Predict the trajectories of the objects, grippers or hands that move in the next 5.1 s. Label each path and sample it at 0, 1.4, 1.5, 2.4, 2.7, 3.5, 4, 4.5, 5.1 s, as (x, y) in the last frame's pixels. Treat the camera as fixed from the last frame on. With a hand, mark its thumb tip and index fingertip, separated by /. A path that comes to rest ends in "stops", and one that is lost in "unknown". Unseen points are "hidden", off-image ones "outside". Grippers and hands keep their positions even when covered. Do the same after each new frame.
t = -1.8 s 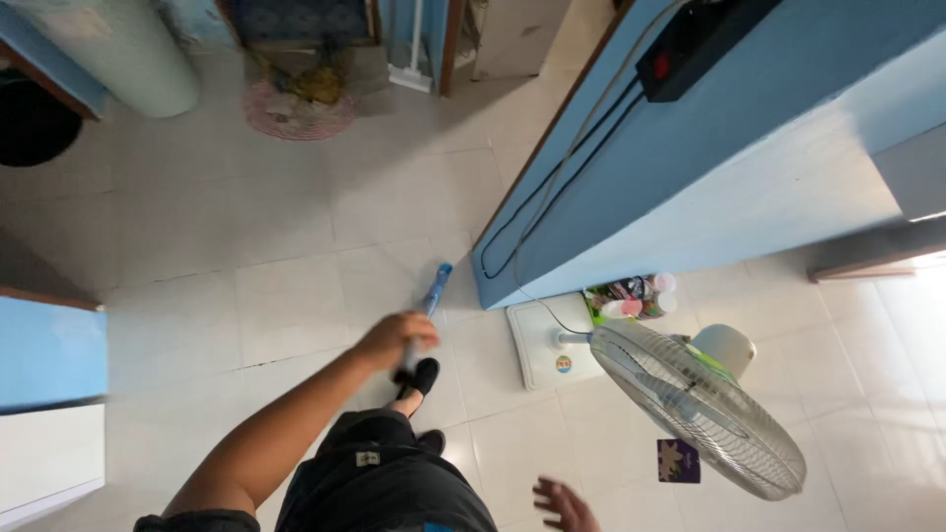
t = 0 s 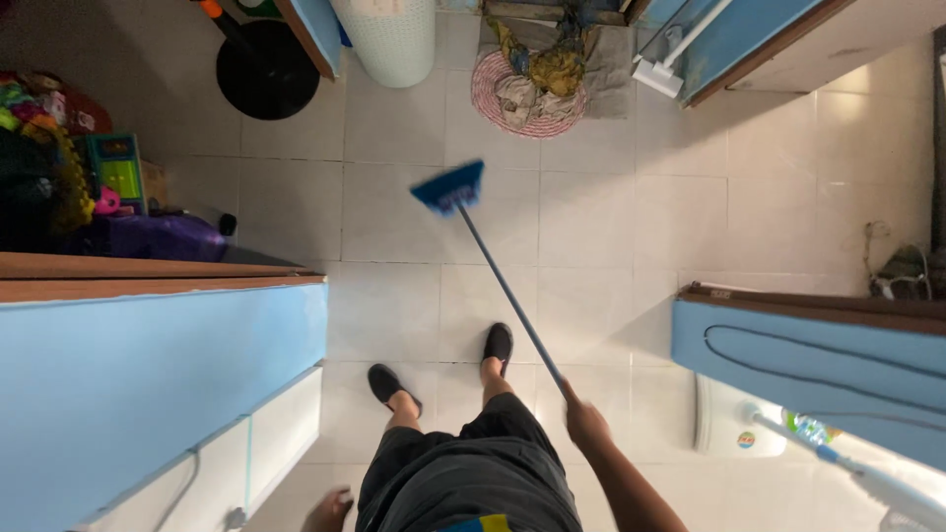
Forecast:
blue broom with grey handle: (498, 276) (443, 287) (478, 336) (456, 194) (505, 261) (680, 230) (721, 188) (558, 344) (472, 291)
right hand: (567, 406)/(560, 380) (547, 395)/(536, 367) (577, 469)/(567, 437) (497, 301)/(486, 278) (525, 403)/(525, 383) (610, 315)/(615, 310) (660, 265)/(662, 259) (479, 472)/(495, 458) (407, 524)/(429, 487)

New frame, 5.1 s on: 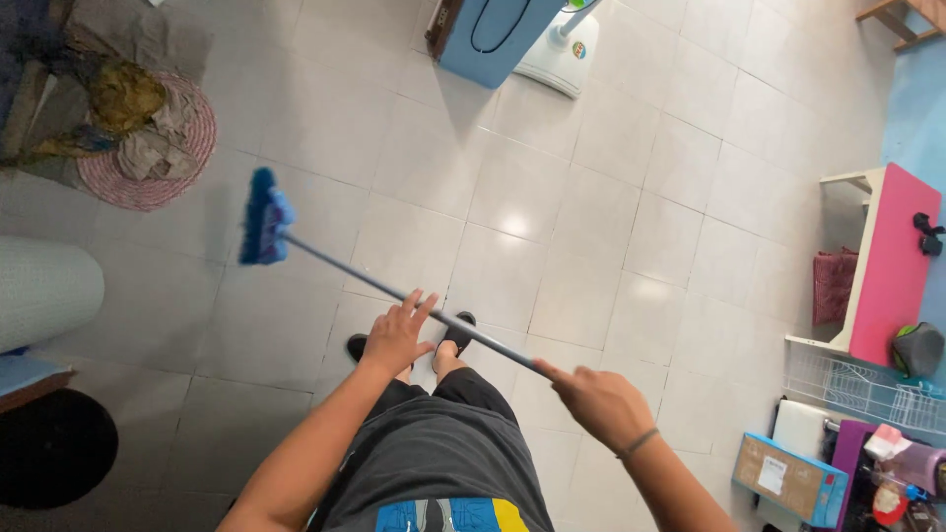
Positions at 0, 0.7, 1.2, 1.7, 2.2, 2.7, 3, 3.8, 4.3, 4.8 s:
blue broom with grey handle: (372, 282) (337, 359) (505, 240) (542, 263) (610, 244) (554, 229) (514, 190) (575, 124) (671, 112) (470, 141)
left hand: (430, 347)/(430, 303) (363, 366)/(355, 374) (509, 259)/(503, 263) (522, 299)/(517, 302) (590, 273)/(581, 278) (528, 263)/(520, 266) (493, 231)/(483, 235) (566, 198)/(557, 201) (642, 187)/(633, 187) (513, 195)/(511, 204)
right hand: (559, 391)/(536, 364) (415, 347)/(425, 366) (625, 256)/(615, 284) (735, 320)/(714, 344) (751, 294)/(739, 314) (730, 299)/(707, 321) (647, 211)/(630, 237) (778, 139)/(752, 177) (795, 87)/(785, 120) (610, 281)/(601, 255)

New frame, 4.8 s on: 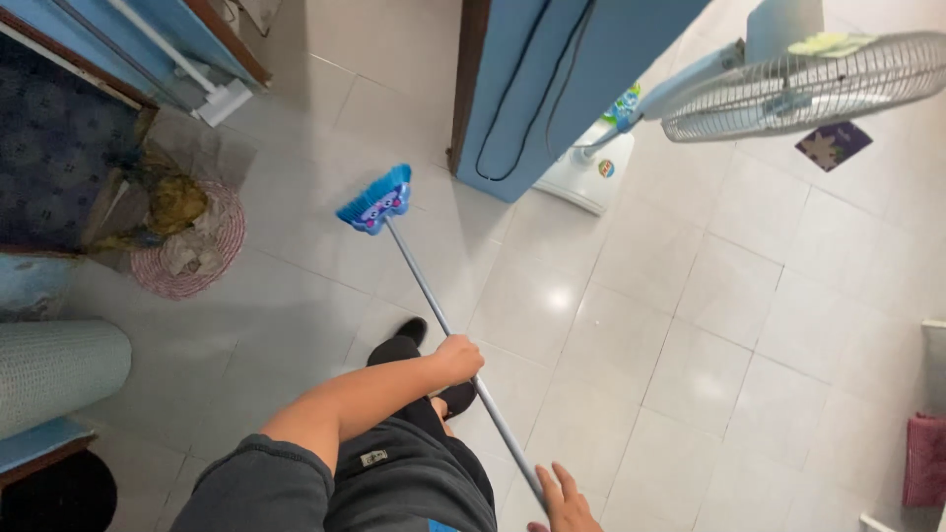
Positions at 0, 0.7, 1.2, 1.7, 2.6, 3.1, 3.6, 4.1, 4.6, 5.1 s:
blue broom with grey handle: (430, 300) (271, 69) (381, 237) (359, 301) (366, 60) (323, 102) outside (386, 57) (318, 219) (259, 152)
left hand: (468, 362)/(466, 370) (155, 286)/(157, 282) (174, 276)/(179, 285) (178, 269)/(182, 278) (95, 119)/(99, 137) (139, 132)/(142, 147) unknown
right hand: (529, 519)/(533, 472) (342, 145)/(337, 135) (421, 371)/(429, 354) (326, 463)/(342, 439) (335, 174)/(351, 169) (244, 229)/(269, 225) (383, 64)/(395, 63) (311, 148)/(328, 147) (202, 360)/(229, 354) (250, 255)/(262, 243)

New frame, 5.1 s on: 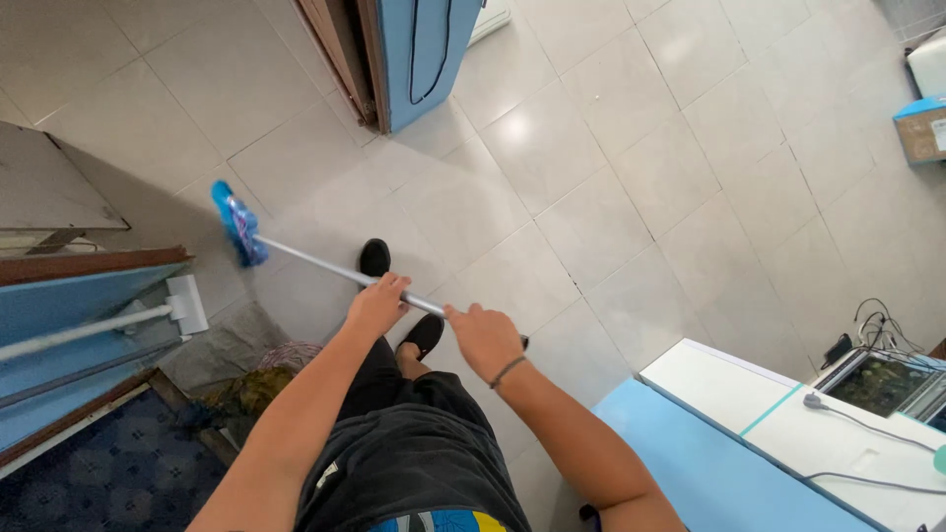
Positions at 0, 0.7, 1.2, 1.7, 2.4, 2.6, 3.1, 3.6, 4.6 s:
blue broom with grey handle: (343, 272) (442, 136) (598, 40) (549, 126) (790, 70) (739, 86) (832, 61) (819, 297) outside
left hand: (404, 308)/(407, 281) (485, 178)/(472, 179) (611, 139)/(594, 146) (550, 177)/(548, 178) (727, 148)/(708, 147) (675, 155)/(659, 160) (730, 133)/(715, 128) (741, 378)/(718, 366) (676, 15)/(672, 13)
right hand: (461, 326)/(447, 312) (555, 112)/(547, 144) (785, 19)/(748, 94) (701, 88)/(684, 133) outside/(912, 152) (900, 69)/(875, 118) outside outside outside

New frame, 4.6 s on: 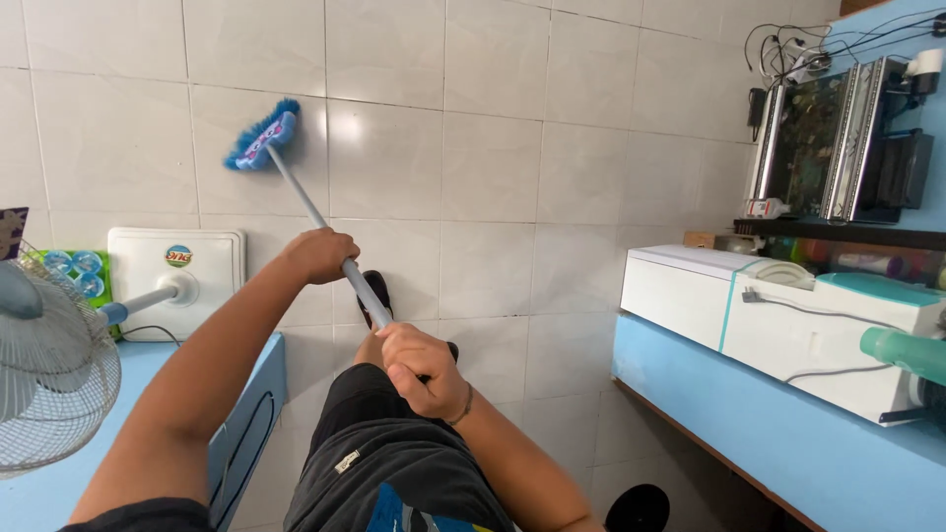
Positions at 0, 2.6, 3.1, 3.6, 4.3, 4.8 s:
blue broom with grey handle: (321, 225) outside outside outside outside outside
right hand: (388, 361)/(405, 389) outside outside outside outside outside

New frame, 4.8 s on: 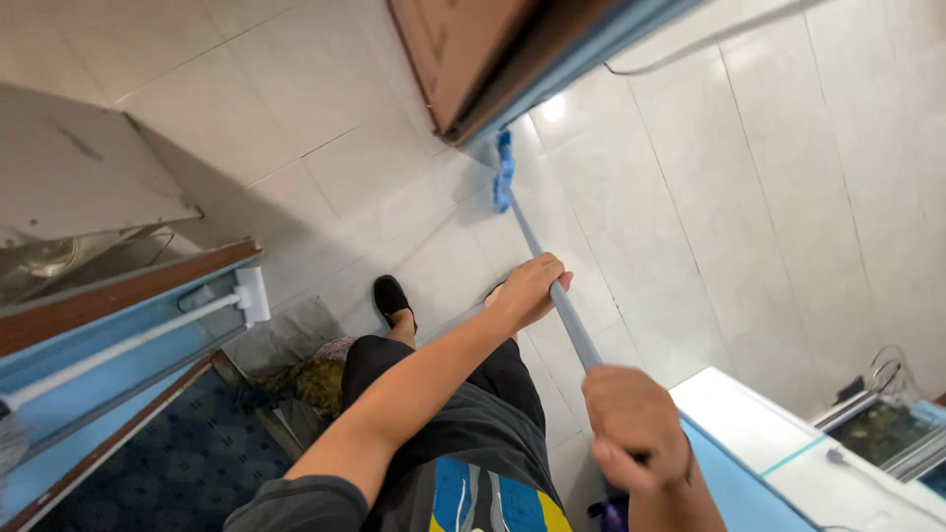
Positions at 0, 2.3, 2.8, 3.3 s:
blue broom with grey handle: (538, 253) (702, 239) (367, 241) (310, 62)
left hand: (564, 279)/(549, 291) (735, 293)/(728, 286) (464, 284)/(456, 287) (371, 147)/(375, 119)

